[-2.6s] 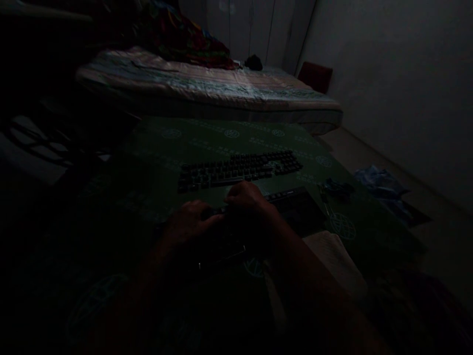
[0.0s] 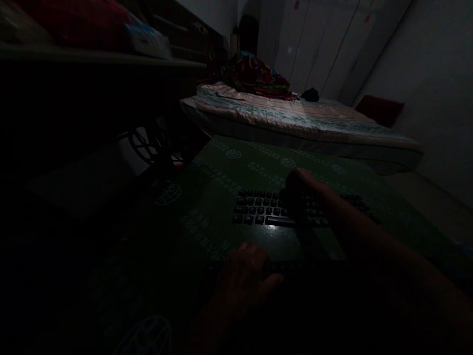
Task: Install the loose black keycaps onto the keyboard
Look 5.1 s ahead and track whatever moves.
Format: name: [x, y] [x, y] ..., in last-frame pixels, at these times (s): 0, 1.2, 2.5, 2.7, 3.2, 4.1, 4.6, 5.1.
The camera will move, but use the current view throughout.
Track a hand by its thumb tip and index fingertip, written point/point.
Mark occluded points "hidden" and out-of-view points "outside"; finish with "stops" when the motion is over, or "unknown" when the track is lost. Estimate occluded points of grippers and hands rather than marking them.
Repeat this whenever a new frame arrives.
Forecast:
black keycap: [289, 188] hidden [295, 259] [293, 260] [293, 261] [293, 264] hidden hidden
left hand: [276, 278]/[265, 268] [288, 272]/[288, 269] [275, 255]/[275, 254] [276, 257]/[275, 256] [278, 260]/[277, 259] [282, 269]/[282, 266] stops
right hand: [290, 185]/[288, 186] [299, 275]/[294, 276] [299, 278]/[295, 273] [297, 279]/[293, 273] [296, 282]/[292, 278] [297, 282]/[292, 287] [299, 282]/[292, 281] [301, 282]/[295, 279]

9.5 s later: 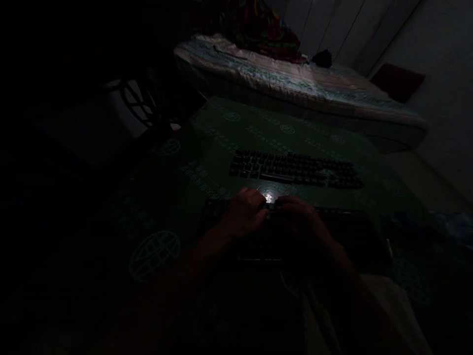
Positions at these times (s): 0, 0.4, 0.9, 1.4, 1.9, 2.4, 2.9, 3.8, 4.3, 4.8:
left hand: [265, 211]/[263, 209] [267, 212]/[265, 209] [272, 215]/[266, 207] [272, 214]/[267, 206] [270, 213]/[266, 207] [272, 213]/[266, 206] [274, 214]/[265, 205] [271, 212]/[263, 207] [270, 212]/[265, 208] [275, 207]/[267, 202]
right hand: [279, 219]/[274, 219] [278, 219]/[273, 219] [278, 219]/[275, 222] [278, 219]/[275, 223] [277, 217]/[275, 223] [298, 205]/[293, 203] [303, 200]/[297, 198] [302, 197]/[295, 197] [299, 197]/[292, 198] [298, 195]/[291, 193]

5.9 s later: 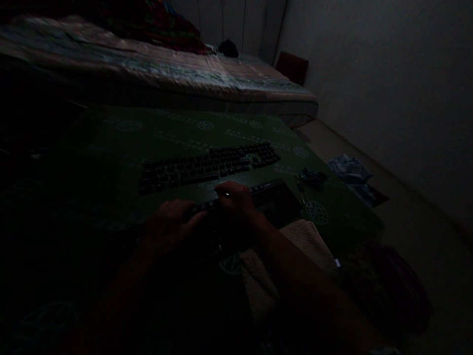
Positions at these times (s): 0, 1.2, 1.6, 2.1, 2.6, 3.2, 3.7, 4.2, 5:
black keycap: [212, 151] [212, 151] [212, 151] [212, 151] [205, 151] [193, 150] hidden hidden hidden
left hand: [204, 214]/[197, 211] [201, 219]/[195, 218] [201, 223]/[195, 221] [199, 226]/[195, 222] [198, 228]/[195, 225] [199, 226]/[195, 223] [184, 216]/[191, 217] [189, 223]/[197, 220] [183, 213]/[187, 214]
right hand: [220, 193]/[211, 194] [219, 178]/[211, 180] [223, 154]/[220, 157] [217, 156]/[211, 155] unknown

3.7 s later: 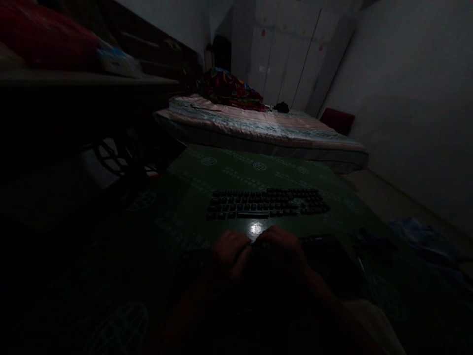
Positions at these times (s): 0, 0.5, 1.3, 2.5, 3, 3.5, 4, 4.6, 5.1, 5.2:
left hand: [248, 247]/[252, 249] [252, 255]/[257, 254] [248, 243]/[250, 245] [260, 258]/[256, 252] stops
right hand: [260, 248]/[258, 250] [259, 256]/[252, 255] [273, 246]/[272, 244] [268, 260]/[267, 262] [268, 260]/[265, 262] [269, 260]/[266, 262] [271, 257]/[268, 254] [274, 238]/[273, 239] [273, 226]/[271, 230] [276, 216]/[274, 219]

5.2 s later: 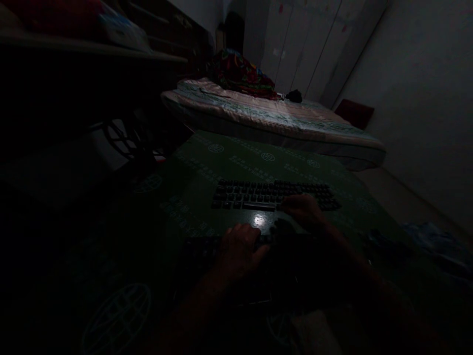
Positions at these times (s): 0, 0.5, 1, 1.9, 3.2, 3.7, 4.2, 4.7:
right hand: [283, 209]/[280, 212] [288, 183]/[282, 182] [281, 182]/[275, 181] [276, 180]/[274, 180] [288, 246]/[283, 242] [279, 246]/[276, 252] stops

